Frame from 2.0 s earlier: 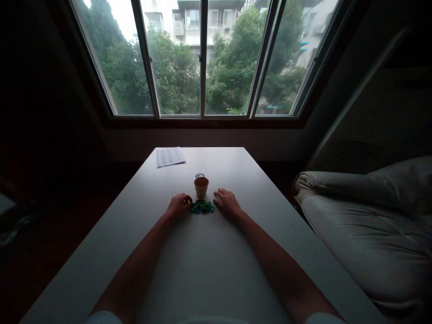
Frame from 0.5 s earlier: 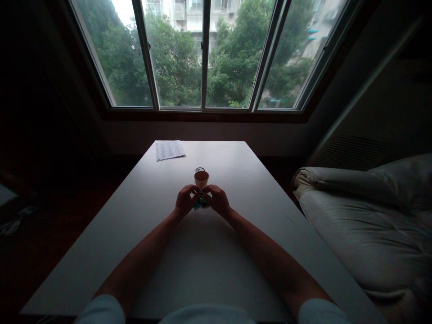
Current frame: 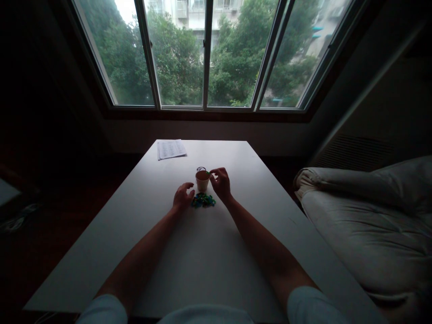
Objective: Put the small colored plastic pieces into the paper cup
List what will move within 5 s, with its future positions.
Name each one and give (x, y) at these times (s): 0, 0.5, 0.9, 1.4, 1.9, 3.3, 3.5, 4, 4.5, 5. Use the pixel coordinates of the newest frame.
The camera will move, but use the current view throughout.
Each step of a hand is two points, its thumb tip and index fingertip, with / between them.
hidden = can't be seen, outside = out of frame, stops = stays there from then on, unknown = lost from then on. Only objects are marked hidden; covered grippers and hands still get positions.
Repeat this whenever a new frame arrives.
small colored plastic piece: hidden hidden hidden hidden hidden (220, 180) (220, 177) (211, 178) hidden hidden
left hand: (193, 191)/(194, 185) (199, 197)/(199, 180) (196, 194)/(199, 186) (196, 198)/(201, 193) (198, 198)/(202, 195) (200, 200)/(200, 199) (202, 201)/(201, 200) (201, 198)/(202, 199) (202, 193)/(201, 191) (200, 192)/(201, 189)
right hand: (212, 175)/(211, 174) (211, 177)/(211, 177) (211, 177)/(211, 177) (217, 192)/(215, 192) (214, 196)/(213, 196) (222, 181)/(220, 180) (222, 179)/(219, 177) (214, 182)/(211, 179) (226, 182)/(222, 179) (226, 183)/(222, 181)

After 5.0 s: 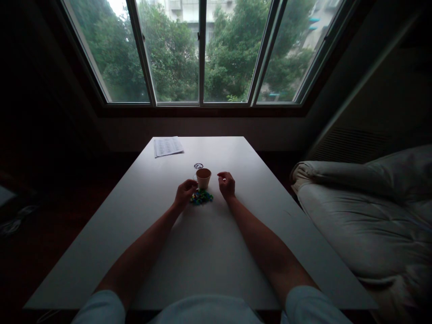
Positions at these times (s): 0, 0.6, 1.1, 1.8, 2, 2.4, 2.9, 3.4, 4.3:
small colored plastic piece: (196, 185) (194, 183) (197, 173) hidden hidden hidden hidden hidden hidden
small colored plastic piece: hidden hidden hidden hidden hidden (190, 193) (195, 183) (199, 173) hidden
left hand: (197, 187)/(197, 185) (194, 185)/(195, 183) (197, 183)/(198, 173) (187, 198)/(191, 197) (187, 197)/(190, 196) (187, 198)/(190, 198) (195, 185)/(197, 184) (199, 176)/(199, 174) (192, 188)/(194, 188)
right hand: (222, 178)/(218, 176) (212, 183)/(210, 183) (209, 185)/(207, 185) (210, 185)/(210, 188) (210, 185)/(210, 188) (209, 185)/(210, 187) (209, 185)/(210, 187) (209, 185)/(210, 187) (208, 193)/(205, 191)

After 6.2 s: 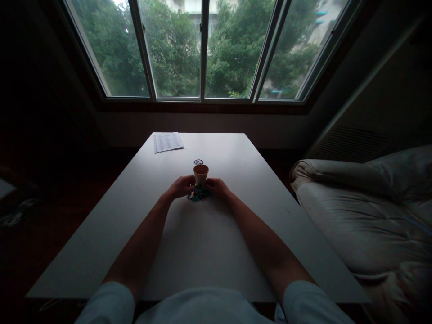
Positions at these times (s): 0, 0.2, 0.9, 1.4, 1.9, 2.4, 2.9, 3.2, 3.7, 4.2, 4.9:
small colored plastic piece: (193, 185) (194, 182) (192, 171) (193, 169) hidden hidden hidden hidden hidden hidden hidden
small colored plastic piece: hidden hidden hidden hidden hidden hidden (206, 184) (210, 177) (207, 170) hidden hidden
left hand: (193, 188)/(194, 187) (195, 185)/(195, 184) (194, 175)/(192, 173) (194, 170)/(194, 170) (192, 181)/(192, 181) (192, 180)/(192, 180) (193, 181)/(194, 182) (194, 182)/(195, 181) (196, 184)/(196, 184) stops
right hand: (206, 186)/(205, 186) (206, 186)/(205, 187) (205, 185)/(203, 186) (205, 185)/(204, 186) (208, 187)/(204, 185) (205, 184)/(205, 183) (207, 184)/(206, 183) (211, 176)/(211, 176) (207, 170)/(207, 170) (211, 181)/(211, 181) (213, 191)/(210, 189)

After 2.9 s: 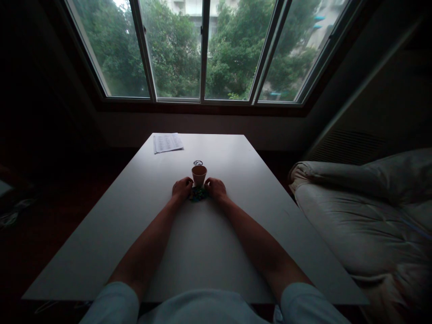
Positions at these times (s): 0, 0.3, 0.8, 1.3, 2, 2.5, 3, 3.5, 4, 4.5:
small colored plastic piece: (206, 185) (210, 178) (207, 171) hidden hidden hidden hidden hidden hidden hidden
small colored plastic piece: hidden hidden hidden hidden hidden (209, 188) (208, 182) (209, 172) (204, 169) hidden
right hand: (207, 185)/(206, 184) (211, 177)/(211, 177) (207, 172)/(207, 172) (210, 182)/(211, 183) (213, 192)/(210, 190) (214, 191)/(211, 190) (213, 183)/(209, 183) (211, 173)/(210, 172) (207, 170)/(206, 167) (213, 190)/(210, 189)

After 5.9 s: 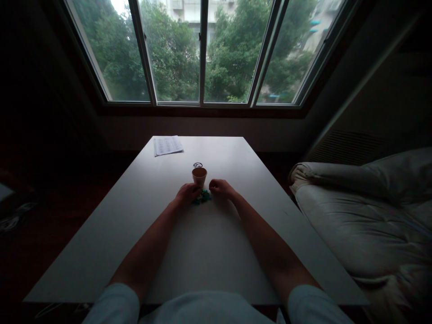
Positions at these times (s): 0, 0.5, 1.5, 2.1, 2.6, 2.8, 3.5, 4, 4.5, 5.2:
left hand: (202, 191)/(201, 191) (196, 179)/(197, 179) (187, 176)/(192, 172) (183, 178)/(187, 174) (183, 178)/(187, 174) (182, 178)/(185, 176) (187, 179)/(189, 179) (184, 178)/(185, 178) (192, 193)/(191, 191) (198, 199)/(196, 197)
right hand: (212, 190)/(210, 189) (211, 188)/(210, 187) (211, 186)/(209, 184) (216, 177)/(214, 177) (217, 170)/(213, 170) (215, 168)/(211, 168) (211, 174)/(209, 176) (211, 194)/(209, 192) (211, 192)/(209, 190) (214, 186)/(212, 185)

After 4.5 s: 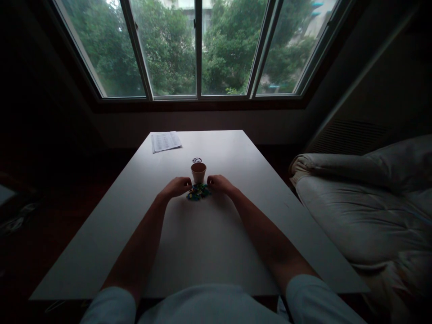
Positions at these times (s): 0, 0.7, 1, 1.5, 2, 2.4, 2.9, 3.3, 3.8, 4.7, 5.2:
small light green plastic piece: hidden hidden hidden (199, 182) (191, 173) (192, 173) (193, 173) (194, 165) hidden hidden hidden
left hand: (190, 188)/(189, 187) (196, 193)/(194, 192) (198, 195)/(197, 193) (200, 186)/(199, 184) (190, 177)/(189, 174) (190, 177)/(192, 176) (191, 179)/(194, 175) (196, 181)/(198, 168) (197, 182)/(199, 169) (190, 181)/(194, 180) (190, 182)/(195, 180)
right hand: (210, 186)/(208, 185) (213, 180)/(211, 179) (213, 180)/(211, 179) (213, 180)/(211, 180) (212, 180)/(211, 180) (211, 180)/(211, 180) (211, 180)/(211, 180) (211, 180)/(211, 180) (211, 180)/(211, 180) (213, 180)/(212, 179) (212, 172)/(214, 170)

